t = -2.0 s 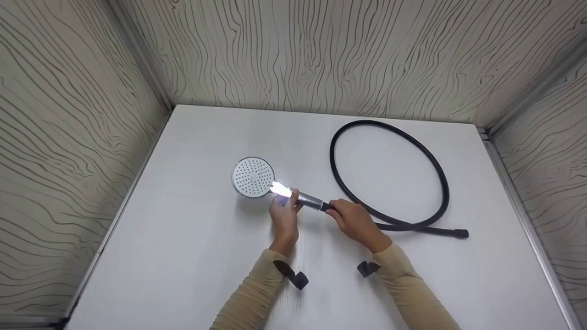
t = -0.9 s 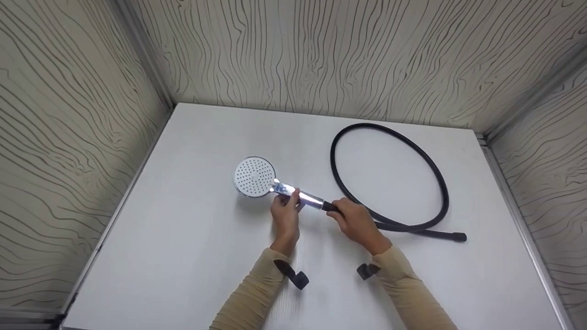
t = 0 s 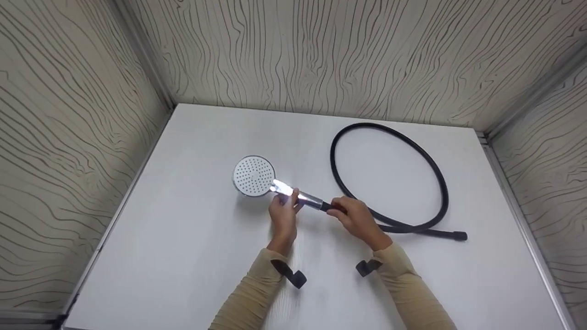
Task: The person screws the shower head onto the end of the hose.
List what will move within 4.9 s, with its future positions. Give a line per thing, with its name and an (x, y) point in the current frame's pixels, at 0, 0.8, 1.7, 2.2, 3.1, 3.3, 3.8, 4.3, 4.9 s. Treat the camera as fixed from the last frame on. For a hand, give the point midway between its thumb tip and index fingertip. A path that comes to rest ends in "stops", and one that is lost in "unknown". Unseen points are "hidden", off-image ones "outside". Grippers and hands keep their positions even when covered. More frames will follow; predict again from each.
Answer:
left hand: (302, 197) (306, 199) (307, 199) (302, 198) (301, 196) (299, 198) (300, 202) (303, 207) (304, 210)

